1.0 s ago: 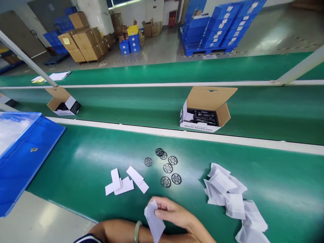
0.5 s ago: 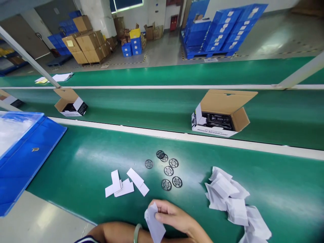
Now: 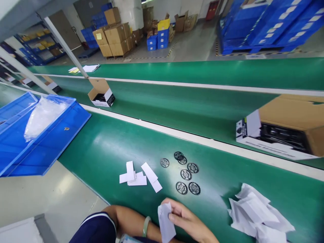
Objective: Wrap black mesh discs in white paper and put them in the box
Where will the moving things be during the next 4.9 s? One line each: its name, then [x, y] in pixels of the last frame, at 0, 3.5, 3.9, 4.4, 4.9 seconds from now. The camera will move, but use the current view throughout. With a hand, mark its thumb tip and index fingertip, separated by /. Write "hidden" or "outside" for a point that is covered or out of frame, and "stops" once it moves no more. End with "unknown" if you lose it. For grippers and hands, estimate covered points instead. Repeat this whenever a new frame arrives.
white paper pouch: [166, 221] [173, 157] [148, 95] [152, 110] [158, 110]
white rectangular card: [125, 178] [125, 178] [125, 178] [130, 179] [122, 169]
left hand: [127, 202]/[124, 199] [147, 111]/[147, 104] [123, 158]/[128, 149] [129, 182]/[135, 173] [119, 168]/[124, 162]
right hand: [170, 216]/[163, 213] [175, 156]/[170, 158] [150, 97]/[149, 94] [155, 106]/[154, 108] [167, 159]/[164, 156]

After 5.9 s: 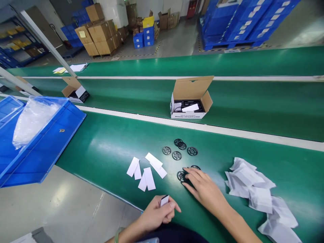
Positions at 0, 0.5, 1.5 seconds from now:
white rectangular card: [165, 200] [172, 197] [158, 175]
black mesh disc: [182, 176] [182, 208] [165, 177]
white paper pouch: [247, 175] [247, 175] [267, 168]
left hand: [177, 202]/[179, 212] [186, 200]/[183, 207] [165, 175]/[164, 177]
right hand: [188, 179]/[186, 180] [209, 187]/[206, 178] [263, 169]/[263, 157]

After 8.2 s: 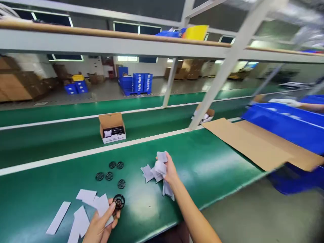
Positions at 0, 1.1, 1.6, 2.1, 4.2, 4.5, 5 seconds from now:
white rectangular card: [104, 209] [151, 187] [152, 186] [148, 205] [92, 139] stops
black mesh disc: [118, 201] [143, 181] [142, 177] [144, 188] hidden hidden hidden
white paper pouch: [161, 163] [158, 169] [159, 165] [159, 157] [102, 146] [53, 138] [64, 144]
white rectangular card: [58, 217] [58, 217] [58, 217] [58, 217] [58, 217] [58, 217] [67, 213]
left hand: [114, 203]/[113, 202] [141, 183]/[140, 180] [142, 179]/[140, 179] [142, 192]/[143, 183] [48, 176]/[52, 172] [49, 195]/[53, 188] [66, 220]/[66, 209]
right hand: [165, 149]/[158, 156] [152, 161]/[146, 165] [147, 162]/[145, 164] [155, 149]/[151, 151] [81, 139]/[83, 138] [52, 138]/[48, 134] [64, 140]/[62, 142]

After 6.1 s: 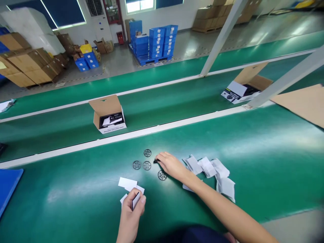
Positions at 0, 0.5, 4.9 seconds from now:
white rectangular card: [136, 200] [158, 201] hidden
black mesh disc: [156, 161] [167, 195] [68, 136]
left hand: [144, 194]/[141, 204] [164, 196]/[161, 193] [63, 138]/[71, 134]
right hand: [159, 162]/[155, 162] [188, 189]/[181, 178] unknown

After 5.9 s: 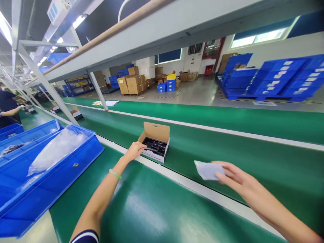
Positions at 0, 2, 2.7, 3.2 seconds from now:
left hand: [145, 147]/[148, 147] outside unknown
right hand: [209, 167]/[205, 161] outside unknown

